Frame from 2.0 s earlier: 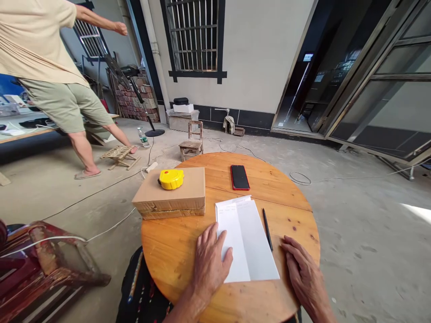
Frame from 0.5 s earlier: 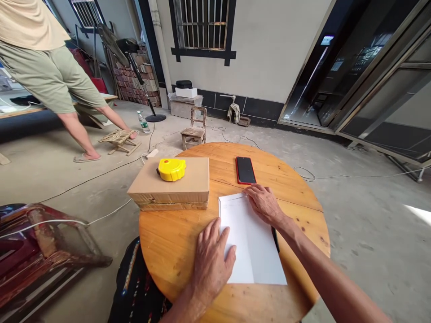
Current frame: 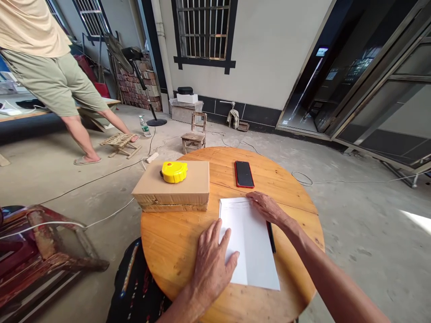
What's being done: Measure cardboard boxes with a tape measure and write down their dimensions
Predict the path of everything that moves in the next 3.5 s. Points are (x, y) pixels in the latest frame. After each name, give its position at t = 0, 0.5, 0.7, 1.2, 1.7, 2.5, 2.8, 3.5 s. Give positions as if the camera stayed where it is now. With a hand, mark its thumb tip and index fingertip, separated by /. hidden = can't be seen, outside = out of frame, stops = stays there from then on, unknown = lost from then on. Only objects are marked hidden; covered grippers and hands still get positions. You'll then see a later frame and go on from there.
yellow tape measure: (174, 171) (174, 171) (174, 171) (174, 171) (174, 171) (194, 167) (203, 166) (223, 182)
left hand: (232, 251)/(231, 231) (258, 286)/(253, 250) (259, 286)/(252, 249) (260, 278)/(251, 249) (258, 285)/(252, 249) (143, 189)/(137, 180) (145, 188)/(140, 179) unknown
right hand: (254, 201)/(245, 200) (257, 200)/(248, 201) (256, 202)/(246, 201) (260, 201)/(250, 200) (267, 207)/(257, 205) unknown

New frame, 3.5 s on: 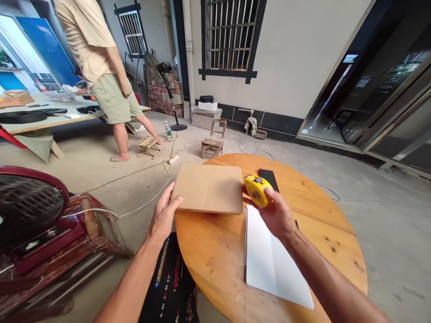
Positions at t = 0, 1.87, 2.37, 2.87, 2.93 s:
yellow tape measure: (258, 190) hidden (272, 224) (299, 221) (298, 222)

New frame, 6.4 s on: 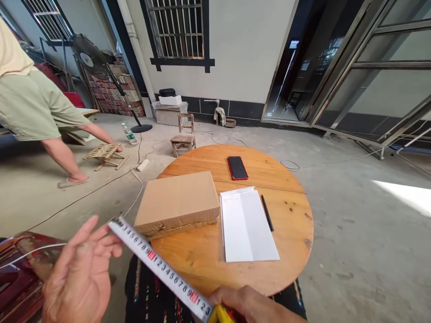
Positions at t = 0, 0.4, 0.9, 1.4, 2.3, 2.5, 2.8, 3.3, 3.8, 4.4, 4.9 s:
yellow tape measure: (221, 316) (208, 286) (168, 191) (167, 179) stops
black pen: (267, 213) (267, 213) (267, 213) (267, 213) (287, 231) (293, 217) (285, 190) (251, 196) (249, 201) stops
left hand: (97, 235)/(101, 219) (146, 252)/(145, 236) (171, 230)/(151, 210) (175, 220)/(161, 201) (235, 242)/(241, 230) (237, 242)/(242, 230) (240, 240)/(242, 231) (238, 228)/(241, 221) (237, 231)/(237, 214) stops
right hand: outside outside/(197, 257) (168, 204)/(166, 184) (275, 204)/(265, 207) (298, 226)/(284, 226) (300, 214)/(295, 214) (272, 190)/(268, 195) (240, 194)/(237, 197) (236, 201)/(233, 201) stops

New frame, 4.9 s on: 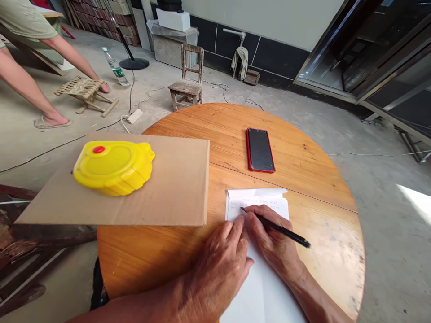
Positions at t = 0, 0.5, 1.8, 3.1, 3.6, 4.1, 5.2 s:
black pen: (276, 227) (282, 228) (280, 227) (282, 225) (281, 225) (286, 225) (291, 224)
right hand: (250, 215)/(244, 213) (254, 214)/(248, 213) (253, 214)/(247, 214) (255, 212)/(248, 212) (254, 212)/(248, 212) (257, 212)/(251, 213) (261, 211)/(256, 212)

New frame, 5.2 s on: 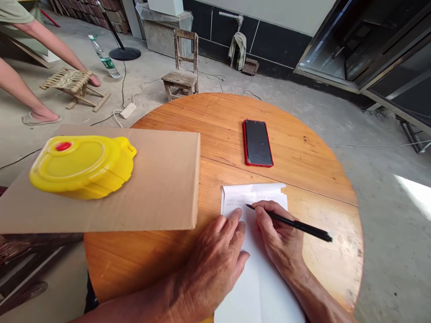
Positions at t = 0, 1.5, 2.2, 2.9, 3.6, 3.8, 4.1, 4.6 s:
black pen: (290, 223) (294, 224) (291, 224) (303, 226) (299, 223) stops
left hand: (242, 248)/(246, 226) (240, 248)/(245, 226) (241, 249)/(245, 228) (252, 266)/(243, 245) (246, 255)/(242, 235) (248, 257)/(245, 236) (249, 255)/(245, 235) (234, 250)/(238, 235)
right hand: (258, 208)/(253, 209) (260, 208)/(255, 208) (272, 204)/(267, 195) (318, 224)/(304, 203) (316, 238)/(302, 220) (316, 238)/(300, 218) (316, 234)/(300, 216) (325, 233)/(309, 215)

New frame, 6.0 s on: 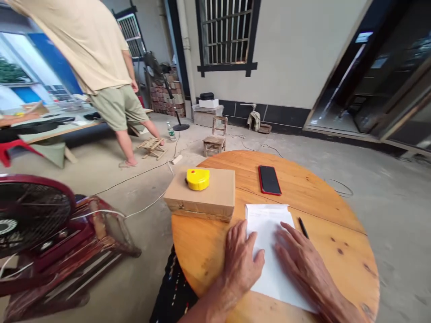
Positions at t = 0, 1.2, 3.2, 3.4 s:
yellow tape measure: (198, 179) (250, 188) hidden hidden
brown cardboard box: (201, 194) (204, 197) (199, 221) (200, 219)
left hand: (258, 253)/(257, 237) (167, 203)/(170, 192) (151, 221)/(142, 200) (167, 210)/(151, 192)
right hand: (279, 245)/(275, 234) (252, 182)/(248, 182) unknown

